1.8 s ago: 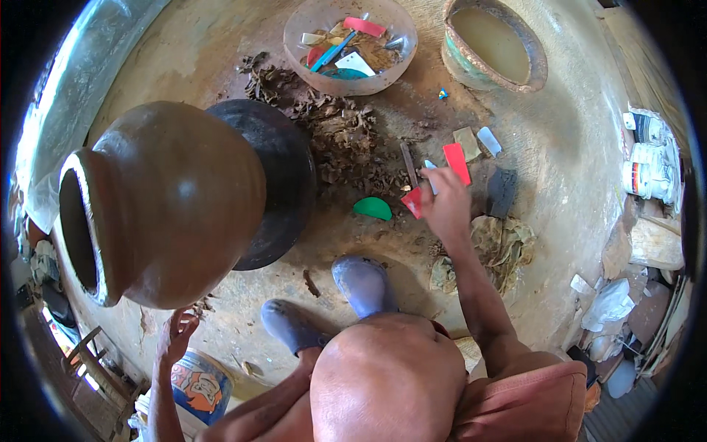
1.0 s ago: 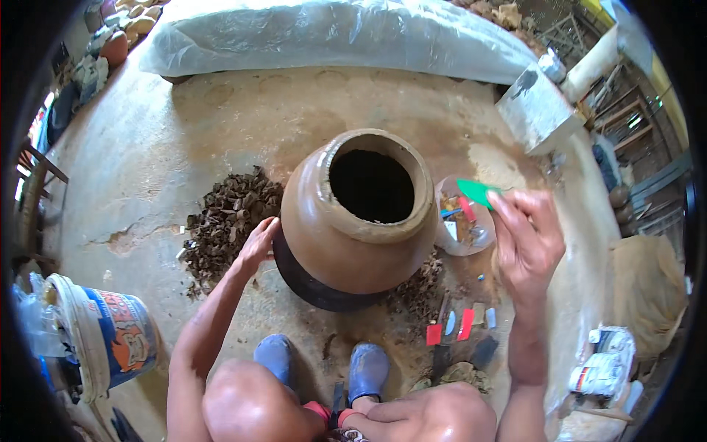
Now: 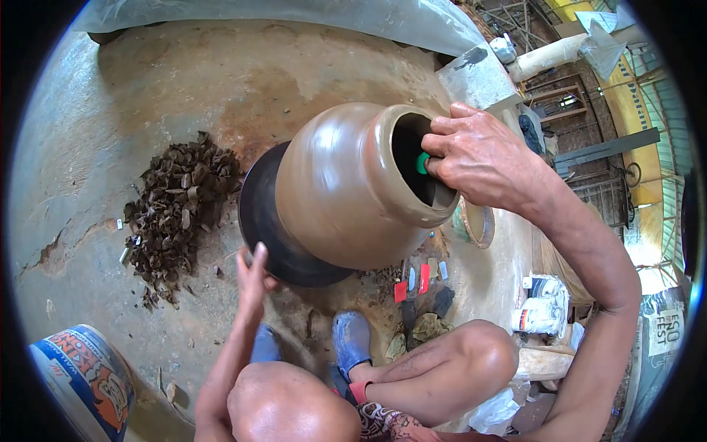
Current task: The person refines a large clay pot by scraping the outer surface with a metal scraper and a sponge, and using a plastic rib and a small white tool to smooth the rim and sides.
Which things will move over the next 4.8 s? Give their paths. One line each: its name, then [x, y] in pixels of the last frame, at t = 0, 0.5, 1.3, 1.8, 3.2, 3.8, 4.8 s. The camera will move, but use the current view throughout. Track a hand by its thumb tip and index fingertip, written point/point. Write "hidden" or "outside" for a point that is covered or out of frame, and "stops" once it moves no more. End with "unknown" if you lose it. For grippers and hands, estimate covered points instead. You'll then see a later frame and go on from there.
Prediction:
large brown clay pot: [362, 186] [364, 185] [359, 184] [356, 183] [348, 179] [357, 184] [348, 182]
black pottery wheel: [287, 230] [286, 228] [282, 227] [279, 226] [271, 225] [283, 229] [276, 228]
green plastic rib: [423, 164] [419, 171] hidden hidden hidden hidden [424, 200]
left hand: [262, 245]/[252, 243] [293, 273]/[280, 271] [273, 257]/[270, 266] [288, 271]/[286, 278] [276, 265]/[265, 266] [238, 222]/[247, 227] [283, 267]/[285, 272]
right hand: [451, 175]/[450, 171] [446, 169]/[444, 163] [450, 167]/[450, 162] [439, 177]/[439, 170] [420, 182]/[410, 172] [427, 182]/[423, 173] [423, 184]/[421, 179]

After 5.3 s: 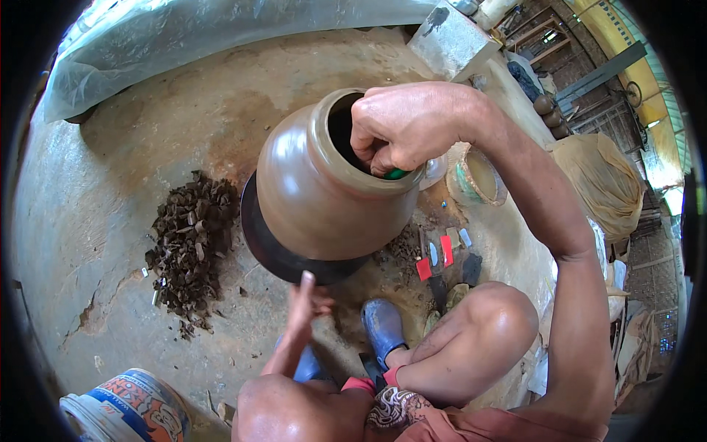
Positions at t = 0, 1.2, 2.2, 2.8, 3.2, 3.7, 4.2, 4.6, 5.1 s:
black pottery wheel: [293, 243] [293, 243] [295, 250] [299, 258] [374, 213] stops
green plastic rib: [395, 173] [391, 168] [384, 166] [429, 82] [428, 242] [402, 268] stops
small bluish-white plastic smoothing strip: [465, 238] [465, 238] [465, 238] [465, 238] [465, 238] [465, 238] [457, 237] [449, 169] [438, 154]
left hand: [306, 270]/[309, 277] [312, 279]/[318, 287] [259, 245]/[252, 247] [244, 242]/[233, 236] [249, 236]/[245, 230] [205, 243]/[199, 239] [199, 251]/[194, 247] [197, 264]/[194, 260] [205, 275]/[202, 270]
right hand: [390, 164]/[385, 165] [380, 152]/[360, 158] [358, 151]/[351, 153] [431, 59]/[413, 52] [432, 238]/[426, 231] [456, 252]/[457, 249] [461, 242]/[462, 238] [454, 170]/[453, 165] [413, 161]/[410, 160]

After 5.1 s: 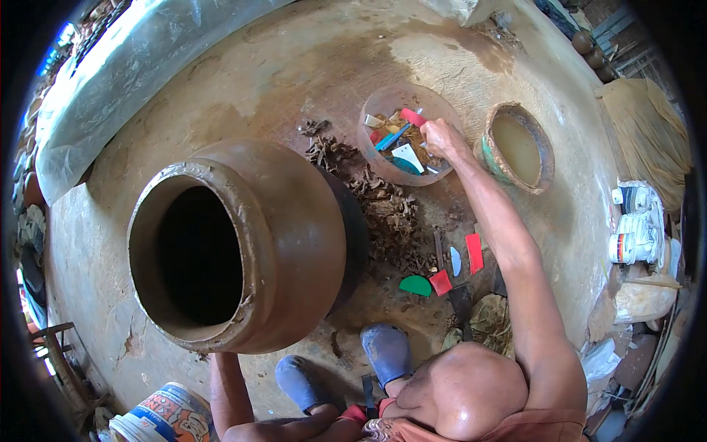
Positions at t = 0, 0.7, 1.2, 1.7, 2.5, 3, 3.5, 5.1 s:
large brown clay pot: [237, 245] [240, 248] [249, 245] [259, 233] [212, 268] [242, 249] [250, 239] [228, 262]
black pottery wheel: [350, 238] [294, 324] [299, 316] [303, 311] [275, 328] [295, 312] [297, 310] [280, 320]
small bluish-white plastic smoothing strip: [434, 155] [228, 174] [291, 229] [283, 256] [257, 308] [268, 308] [274, 302] [250, 339]
left hand: [211, 304]/[213, 295] [231, 254]/[227, 243] [293, 313]/[290, 299] [295, 305]/[300, 302] [227, 279]/[233, 276] [257, 287]/[270, 289] [278, 296]/[289, 297] [251, 290]/[263, 285]
right hand: [432, 138]/[429, 137] [304, 152]/[260, 144] [340, 206]/[299, 179] [329, 219]/[295, 194] [306, 264]/[270, 239] [327, 265]/[285, 236] [346, 263]/[286, 230] [336, 302]/[284, 270]

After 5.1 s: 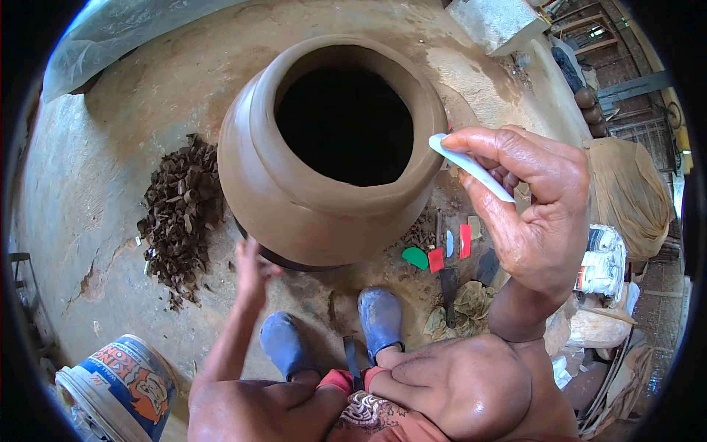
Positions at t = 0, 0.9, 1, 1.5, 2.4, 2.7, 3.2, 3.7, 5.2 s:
large brown clay pot: [330, 152] [319, 153] [317, 152] [303, 156] [296, 154] [302, 152] [301, 146] [295, 145] [252, 153]
black pottery wheel: [298, 261] [299, 263] [303, 262] [305, 267] [305, 267] [313, 261] [316, 259] [305, 258] [310, 249]
small bluish-white plastic smoothing strip: [470, 167] [466, 181] [466, 181] [464, 169] [467, 174] [459, 186] [460, 188] [443, 197] [476, 249]
left hand: [258, 232]/[265, 233] [269, 244]/[272, 245] [275, 246]/[279, 246] [303, 267]/[308, 268] [281, 254]/[284, 254] [307, 265]/[315, 273] [312, 268]/[319, 277] [252, 228]/[249, 226] [225, 190]/[224, 179]
right hand: [478, 180]/[456, 144] [458, 185]/[444, 147] [456, 189]/[448, 148] [439, 178]/[448, 140] [453, 188]/[452, 147] [440, 199]/[443, 153] [435, 202]/[449, 154] [413, 216]/[435, 159] [459, 170]/[444, 143]

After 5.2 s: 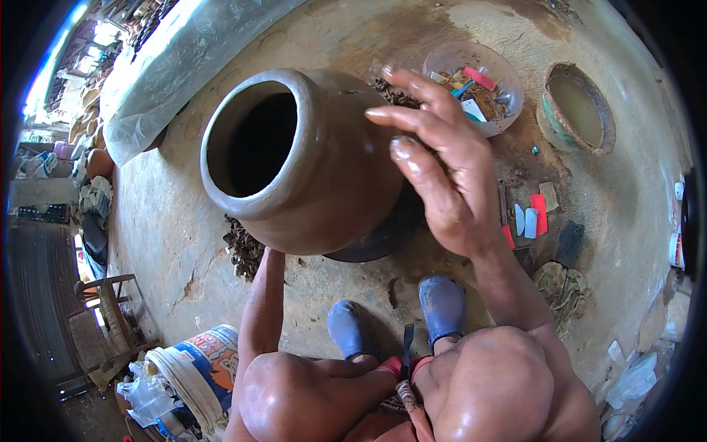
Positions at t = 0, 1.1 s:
large brown clay pot: [304, 162] [323, 148]
left hand: [284, 199]/[288, 189] [335, 242]/[351, 246]
right hand: [406, 144]/[383, 119] [386, 165]/[354, 127]

